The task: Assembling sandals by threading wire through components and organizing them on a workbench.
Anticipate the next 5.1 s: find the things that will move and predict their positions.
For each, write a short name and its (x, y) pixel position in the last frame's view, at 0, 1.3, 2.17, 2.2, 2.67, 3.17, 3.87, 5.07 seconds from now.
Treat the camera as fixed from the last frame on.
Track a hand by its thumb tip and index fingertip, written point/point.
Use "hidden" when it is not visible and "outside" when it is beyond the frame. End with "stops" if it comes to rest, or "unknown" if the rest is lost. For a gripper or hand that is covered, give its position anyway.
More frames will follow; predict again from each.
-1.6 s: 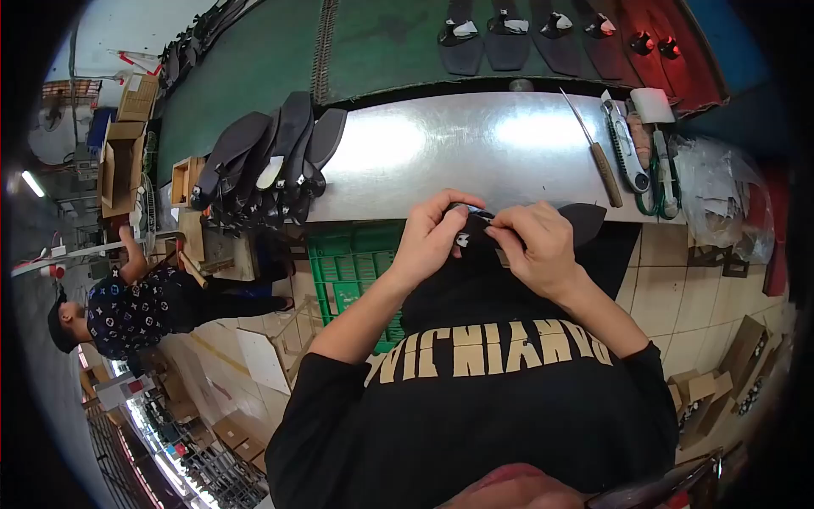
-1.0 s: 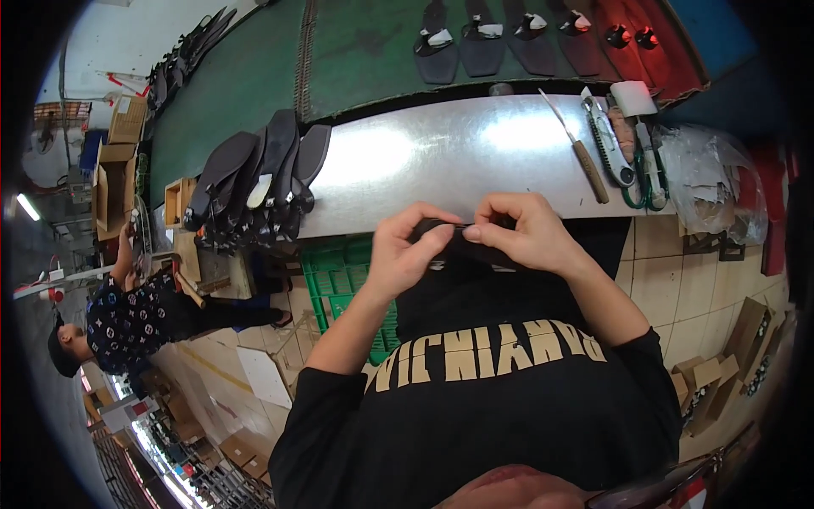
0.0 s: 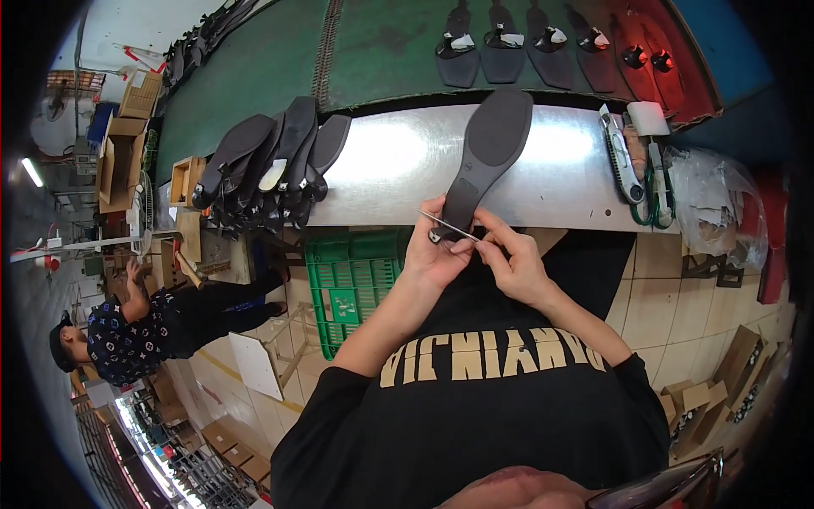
wooden-handled awl: (481, 241) (473, 235) (510, 208) (523, 202) (533, 176) (583, 148) (588, 159) (588, 159)
black sandal sole with heel: (483, 163) (474, 116) (293, 119) (273, 121) (221, 152) (242, 145) stops
black sandal sole: (458, 56) (458, 56) (458, 56) (458, 56) (458, 56) (458, 56) (490, 173) (504, 228)
glossy black heel: (455, 45) (455, 45) (455, 45) (455, 45) (455, 45) (455, 45) (476, 143) (449, 209)
left hand: (440, 195)/(450, 201) (392, 151)/(442, 173) (296, 144)/(311, 142) (280, 143)/(288, 137) (217, 158)/(217, 164) (348, 55)/(335, 42) (471, 146)/(472, 128) (450, 226)/(452, 197)
right hand: (482, 245)/(474, 206) (493, 246)/(484, 239) (516, 213)/(511, 220) (525, 208)/(520, 217) (541, 178)/(537, 187) (592, 171)/(589, 146) (546, 169)/(531, 145) (509, 252)/(505, 210)

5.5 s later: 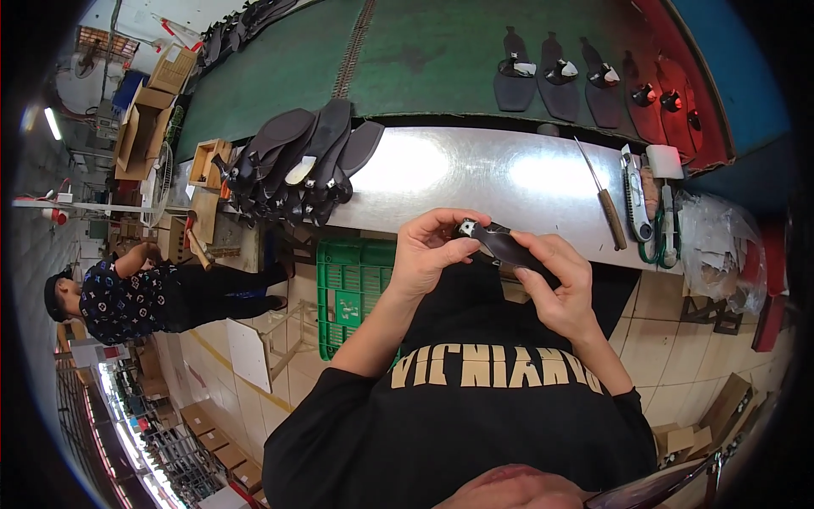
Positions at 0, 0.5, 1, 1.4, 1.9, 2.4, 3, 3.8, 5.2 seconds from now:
wooden-handled awl: (603, 195) (603, 195) (603, 195) (603, 195) (603, 195) (603, 195) (603, 195) (584, 200) (491, 269)
black sandal sole: (519, 253) (526, 265) (528, 259) (534, 265) (524, 264) (527, 270) (522, 279) (470, 183) (506, 205)
glossy black heel: (472, 230) (487, 254) (497, 237) (494, 242) (493, 238) (479, 256) (479, 270) (420, 229) (443, 247)
left hand: (472, 246)/(475, 217) (469, 262)/(486, 237) (478, 249)/(497, 219) (482, 254)/(496, 224) (480, 251)/(495, 222) (476, 240)/(493, 232) (487, 253)/(496, 254) (413, 207)/(423, 205) (412, 201)/(450, 217)
right hand: (523, 269)/(520, 233) (524, 275)/(520, 241) (521, 266)/(520, 242) (517, 278)/(516, 263) (507, 278)/(514, 263) (514, 265)/(522, 250) (511, 267)/(518, 261) (586, 200)/(589, 184) (491, 270)/(481, 238)

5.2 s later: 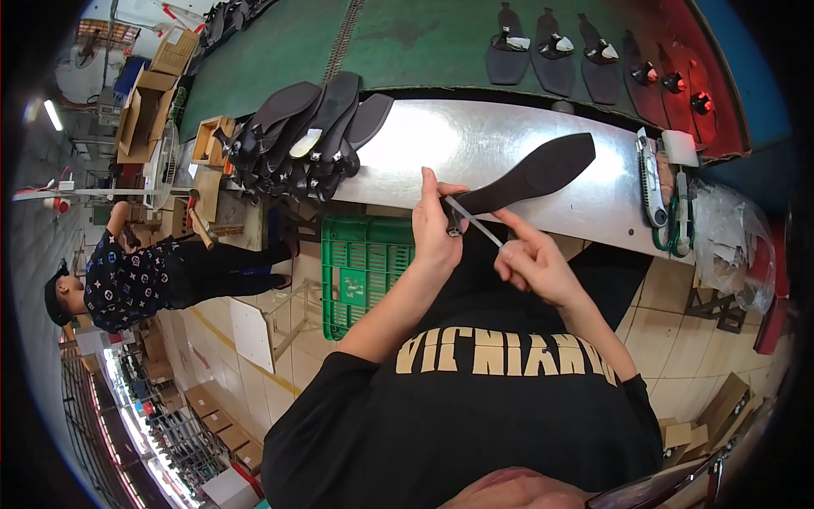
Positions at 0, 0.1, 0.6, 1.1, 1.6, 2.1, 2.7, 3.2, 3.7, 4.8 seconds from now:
wooden-handled awl: (504, 248) (499, 251) (503, 231) (510, 231) (501, 237) (556, 203) (613, 169) (609, 167) (625, 171) (626, 175)
black sandal sole: (521, 182) (526, 187) (527, 200) (426, 136) (436, 144) (374, 87) (292, 100) stops
black sandal sole: (507, 55) (507, 55) (507, 55) (507, 55) (507, 55) (507, 55) (507, 55) (493, 63) (516, 74) (542, 235)
glossy black heel: (454, 223) (458, 224) (453, 226) (455, 228) (463, 224) (371, 161) hidden hidden hidden hidden
glossy black heel: (510, 42) (510, 42) (510, 42) (510, 42) (510, 42) (510, 42) (510, 42) (497, 47) (499, 54) (488, 204)
left hand: (423, 174)/(463, 192) (418, 175)/(465, 198) (388, 186)/(461, 203) (433, 170)/(459, 195) (424, 169)/(469, 189) (366, 134)/(366, 123) (288, 83)/(276, 77) (500, 44)/(488, 37) (505, 74)/(496, 58) (491, 221)/(497, 186)
right hand: (505, 248)/(494, 215) (498, 252)/(490, 215) (512, 245)/(503, 232) (513, 242)/(512, 235) (508, 244)/(508, 240) (560, 210)/(553, 213) (615, 183)/(611, 172) (614, 190)/(618, 161) (599, 190)/(599, 168) (541, 259)/(550, 214)

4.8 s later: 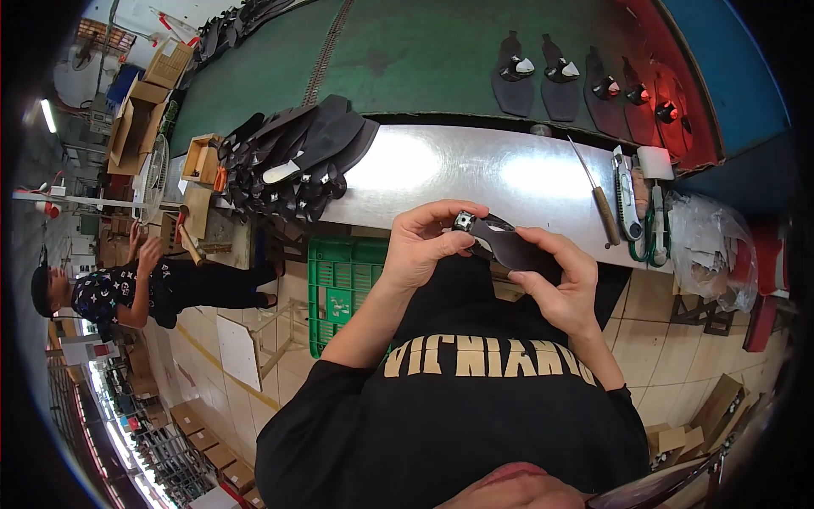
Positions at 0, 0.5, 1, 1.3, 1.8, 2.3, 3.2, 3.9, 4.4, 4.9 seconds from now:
wooden-handled awl: (596, 191) (596, 191) (596, 191) (596, 191) (596, 191) (596, 191) (596, 191) (596, 191) (590, 188) (498, 247)
black sandal sole: (519, 252) (517, 252) (522, 259) (532, 263) (524, 259) (521, 265) (530, 265) (507, 281) (478, 187) (509, 178)
glossy black heel: (467, 224) (468, 226) (479, 236) (488, 251) (492, 237) (486, 237) (474, 257) (465, 273) (421, 231) (458, 235)
left hand: (469, 240)/(474, 208) (470, 243)/(476, 213) (474, 251)/(482, 220) (468, 259)/(488, 235) (475, 250)/(492, 219) (471, 249)/(487, 222) (475, 235)/(491, 235) (479, 250)/(485, 251) (424, 210)/(435, 202) (459, 201)/(468, 207)
right hand: (517, 274)/(523, 231) (514, 275)/(520, 233) (517, 275)/(517, 236) (516, 274)/(517, 238) (511, 269)/(509, 251) (497, 284)/(500, 265) (504, 261)/(515, 259) (499, 269)/(503, 263) (581, 202)/(589, 179) (499, 254)/(497, 218)

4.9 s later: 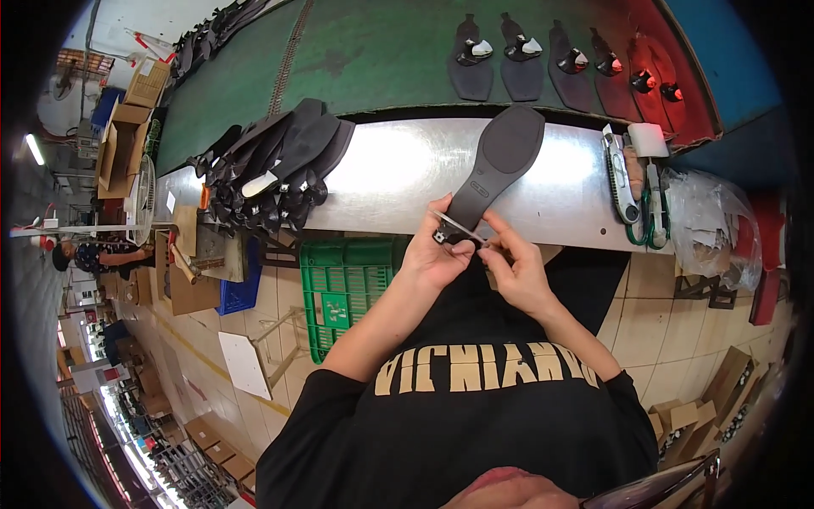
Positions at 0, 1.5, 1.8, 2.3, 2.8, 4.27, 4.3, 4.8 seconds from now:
wooden-handled awl: (487, 243) (458, 267) (434, 293) (526, 200) (574, 195) (580, 177) stops
black sandal sole: (493, 169) (374, 156) (397, 126) (252, 90) (232, 151) (249, 139) stops
black sandal sole: (471, 66) (471, 66) (471, 66) (471, 66) (471, 66) (546, 186) (556, 189) (506, 230)
glossy black heel: (444, 234) (417, 259) (416, 237) (228, 155) hidden hidden hidden hidden
glossy black heel: (474, 51) (474, 51) (474, 51) (474, 51) (474, 51) (483, 187) (475, 190) (448, 211)
left hand: (442, 198)/(452, 204) (390, 205)/(409, 231) (371, 188)/(401, 199) (221, 128)/(225, 118) (220, 176)/(217, 176) (484, 197)/(492, 171) (475, 197)/(482, 171) (448, 225)/(452, 192)
right hand: (488, 251)/(484, 213) (469, 275)/(467, 268) (443, 302)/(438, 296) (528, 210)/(521, 211) (574, 203)/(567, 203) (562, 175)/(549, 156) (565, 179)/(561, 163) (505, 261)/(503, 212)

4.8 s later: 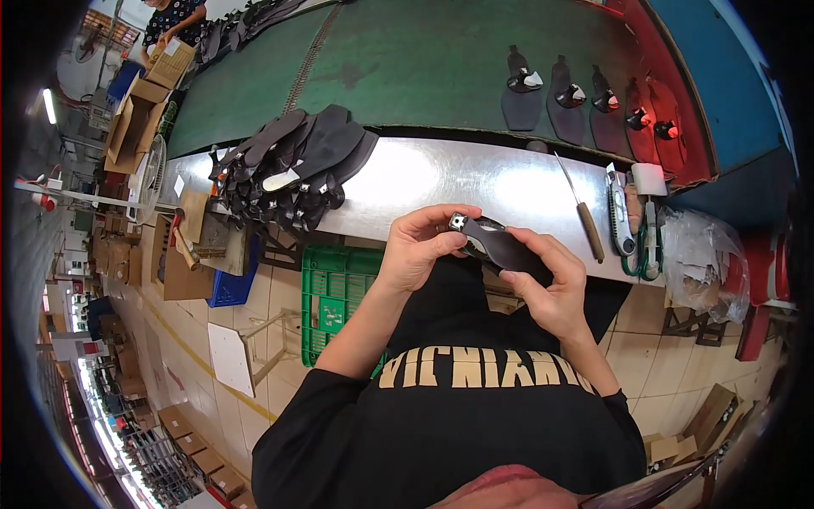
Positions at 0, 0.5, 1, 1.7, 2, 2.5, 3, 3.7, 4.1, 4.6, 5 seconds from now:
wooden-handled awl: (581, 207) (581, 207) (581, 207) (581, 207) (581, 207) (581, 207) (581, 207) (581, 207) (588, 200) (496, 266) (497, 261)
black sandal sole: (509, 252) (507, 257) (506, 263) (511, 265) (511, 267) (505, 274) (511, 281) (492, 281) (467, 209) (511, 199) (521, 209)
glossy black heel: (462, 227) (464, 233) (471, 242) (486, 244) (485, 242) (482, 244) (472, 263) (466, 277) (415, 241) (454, 257) (455, 255)
left hand: (462, 238)/(468, 209) (464, 248)/(471, 218) (466, 256)/(474, 227) (466, 256)/(488, 230) (468, 254)/(486, 227) (468, 254)/(482, 227) (464, 247)/(480, 229) (480, 267)/(481, 263) (415, 224)/(423, 216) (457, 221)/(465, 227) (439, 212)/(460, 225)
right hand: (510, 276)/(513, 231) (509, 279)/(512, 240) (511, 277)/(511, 239) (507, 271)/(507, 237) (502, 272)/(499, 257) (493, 282)/(498, 265) (500, 277)/(506, 263) (497, 279)/(503, 274) (576, 217)/(585, 193) (490, 280)/(490, 237) (496, 271)/(487, 241)

